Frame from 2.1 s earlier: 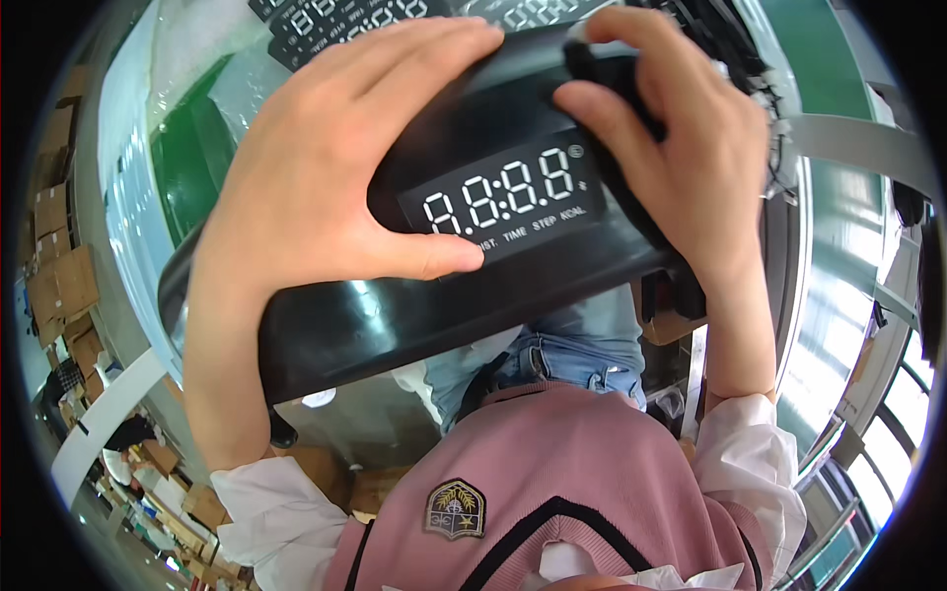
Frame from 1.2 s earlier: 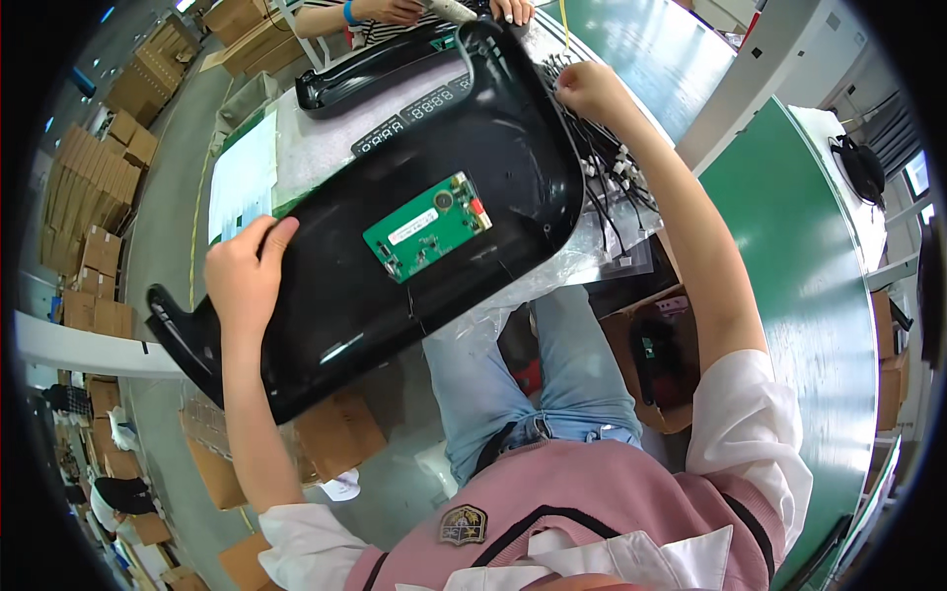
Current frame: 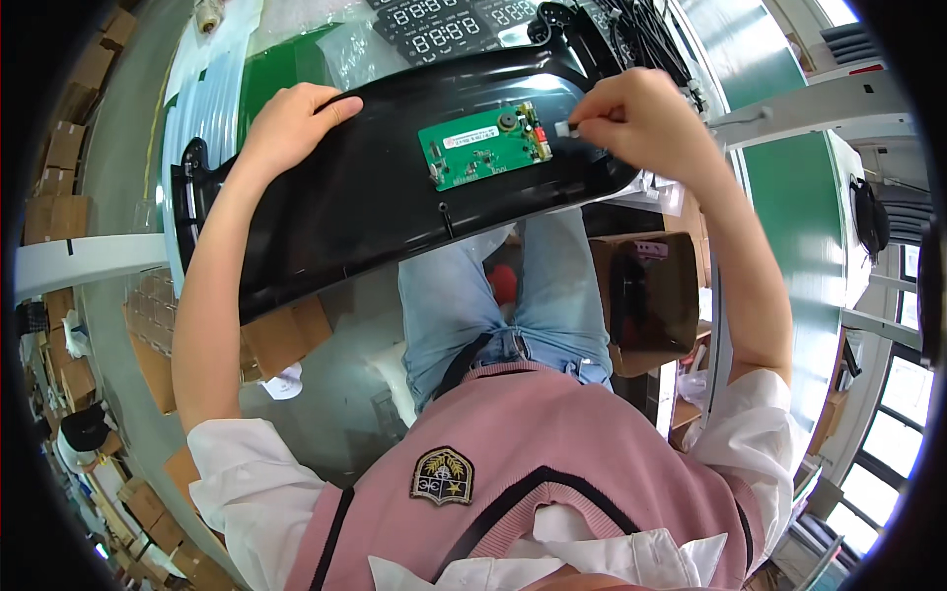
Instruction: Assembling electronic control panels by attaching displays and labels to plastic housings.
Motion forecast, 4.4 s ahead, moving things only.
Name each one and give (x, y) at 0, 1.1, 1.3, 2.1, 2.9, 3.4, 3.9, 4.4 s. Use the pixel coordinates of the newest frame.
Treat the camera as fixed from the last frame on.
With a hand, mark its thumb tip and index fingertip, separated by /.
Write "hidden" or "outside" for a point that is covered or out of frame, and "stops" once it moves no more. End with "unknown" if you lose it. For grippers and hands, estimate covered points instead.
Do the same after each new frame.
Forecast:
black plastic console housing: (407, 180) (412, 181) (417, 180) (404, 164) outside outside outside outside
black plastic console housing: hidden hidden hidden hidden (757, 519) (757, 519) (752, 519) (820, 398)
black cable with white connectors: (673, 129) (663, 146) (666, 152) (661, 160) hidden hidden hidden hidden
left hand: (360, 103)/(340, 117) (363, 104)/(333, 123) (364, 105)/(335, 124) (360, 96)/(337, 109) outside outside (651, 61)/(646, 68) (857, 319)/(872, 177)
right hand: (585, 122)/(578, 113) (569, 131)/(562, 124) (573, 135)/(564, 131) (549, 134)/(558, 134) (608, 354)/(611, 346) (779, 457)/(793, 469) (737, 505)/(740, 512) outside

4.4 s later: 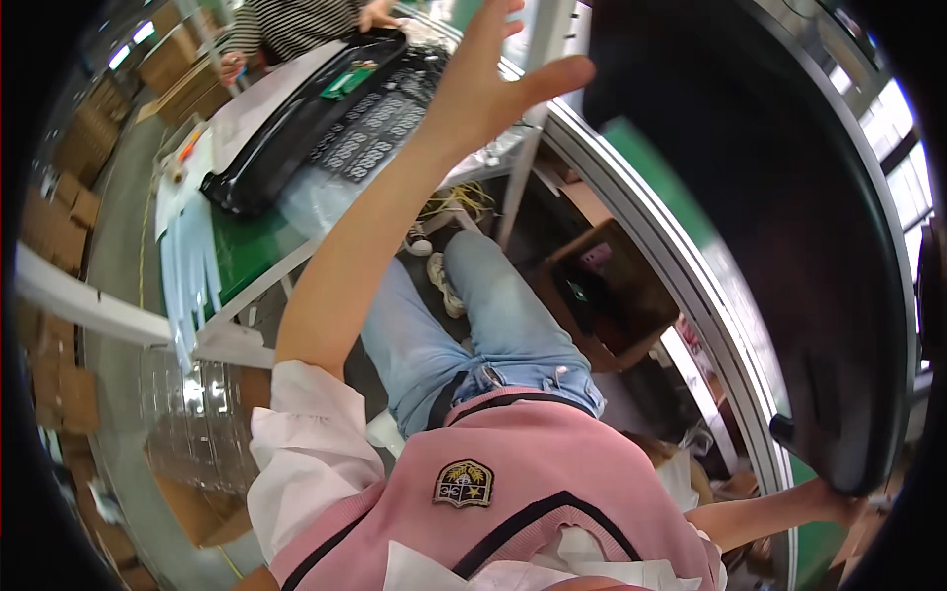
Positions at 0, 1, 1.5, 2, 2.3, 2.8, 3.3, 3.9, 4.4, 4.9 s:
black plastic console housing: (784, 222) (334, 203) (328, 191) (328, 191) (328, 191) (328, 191) (328, 191) (338, 198) stops
black digit display label: hidden (321, 122) (321, 122) (321, 122) (324, 125) (320, 82) (342, 111) (387, 120) (387, 159) (384, 159)
left hand: (550, 50)/(519, 7) (358, 200)/(321, 152) (349, 132)/(329, 123) (345, 146)/(329, 145) (348, 147)/(327, 133) (337, 90)/(337, 97) (350, 123)/(347, 133) (358, 106)/(356, 122) (360, 120)/(355, 132) (365, 116)/(360, 131)
right hand: (876, 480)/(889, 452) (433, 129)/(436, 108) (355, 117)/(330, 93) (359, 122)/(346, 112) (367, 127)/(359, 119) (361, 82)/(363, 86) (373, 81)/(379, 85) (433, 95)/(434, 83) (427, 131)/(431, 126) (427, 131)/(430, 126)

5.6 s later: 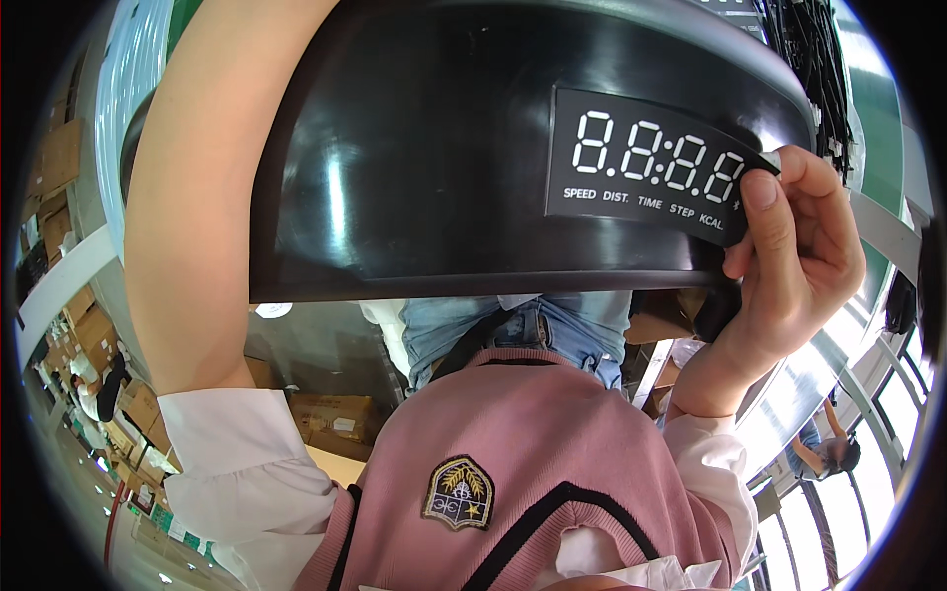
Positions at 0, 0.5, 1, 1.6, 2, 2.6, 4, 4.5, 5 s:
black plastic console housing: (466, 151) (497, 137) (535, 139) (561, 139) (519, 145) (540, 140) (511, 134) (384, 129) (422, 123)
black cable with white connectors: hidden hidden hidden hidden hidden hidden hidden (818, 44) (908, 237)
black digit display label: (651, 160) (650, 166) (639, 172) (668, 168) (655, 186) (641, 172) (578, 64) hidden hidden
left hand: outside outside outside (749, 226)/(719, 158) (702, 106)/(685, 41) (676, 211)/(712, 97) (309, 276)/(275, 222) (215, 54)/(182, 82) (311, 41)/(272, 63)
right hand: (760, 161)/(769, 144) (748, 163)/(760, 150) (731, 158)/(753, 147) (725, 174)/(806, 131) (723, 196)/(806, 204) (697, 179)/(756, 193) (781, 9)/outside (818, 1)/(817, 1) unknown

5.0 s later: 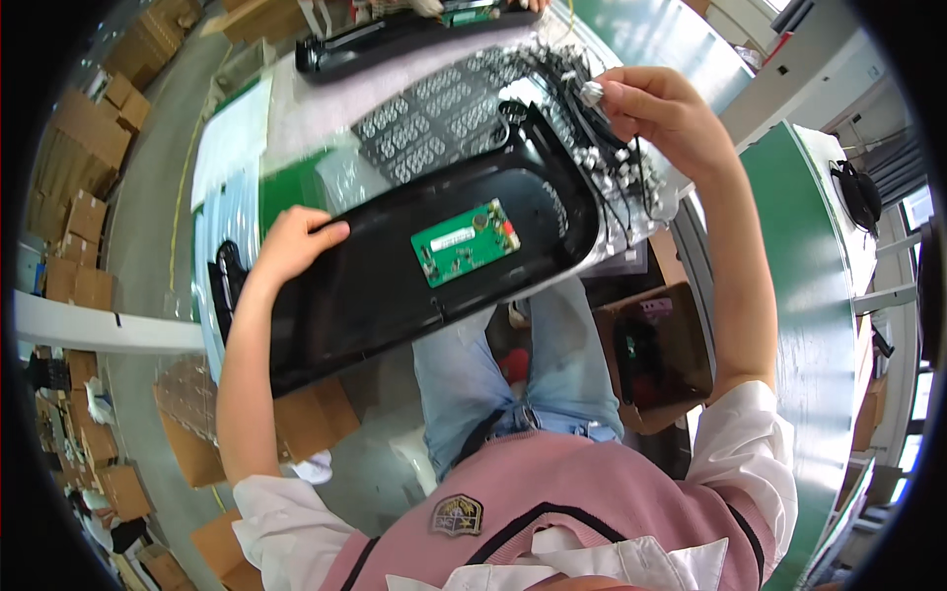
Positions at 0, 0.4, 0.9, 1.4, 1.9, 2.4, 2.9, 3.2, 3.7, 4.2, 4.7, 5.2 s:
black plastic console housing: (407, 269) (410, 270) (409, 272) (411, 272) (413, 264) (370, 123) (366, 112) stops
black plastic console housing: (639, 352) (639, 352) (639, 352) (639, 352) (639, 352) (639, 352) (639, 352) (645, 346) (662, 412) (647, 453) (481, 301) (438, 296)
black cable with white connectors: (636, 140) (623, 187) (618, 200) (619, 203) (622, 187) hidden hidden hidden hidden hidden hidden hidden
left hand: (345, 229)/(324, 242) (349, 223)/(337, 233) (348, 225)/(339, 232) (348, 225)/(334, 238) (346, 223)/(333, 228) (328, 105)/(323, 125) (297, 70)/(298, 69) (402, 98)/(406, 89) (600, 328)/(603, 317) (533, 414)/(552, 361) (314, 248)/(304, 257) (555, 228)/(516, 198)
right hand: (606, 87)/(592, 102) (539, 204)/(541, 201) (536, 210)/(539, 210) (534, 213)/(538, 213) (538, 209)/(536, 206) (608, 311)/(617, 297) (629, 398)/(646, 386) (616, 360)/(635, 340) (667, 456)/(695, 433) (755, 525)/(777, 492) (664, 279)/(648, 266) (623, 266)/(612, 262)

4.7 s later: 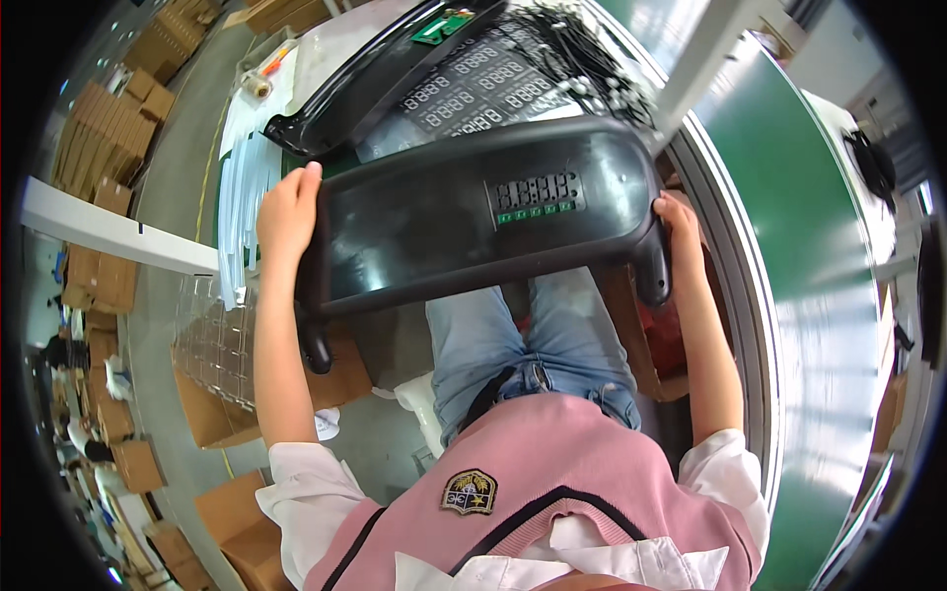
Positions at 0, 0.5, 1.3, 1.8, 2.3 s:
black plastic console housing: (476, 214) (436, 213) (433, 228) stops
black digit display label: hidden hidden (390, 63) (394, 71) (444, 38)
left hand: (323, 165)/(314, 180) (545, 143)/(508, 122) (472, 109)/(448, 90) (476, 116)/(452, 109) (419, 22)/(451, 31)
right hand: (660, 197)/(645, 190) (616, 181)/(607, 183) (432, 74)/(405, 52) (421, 59)/(423, 59) (419, 13)/(409, 6)

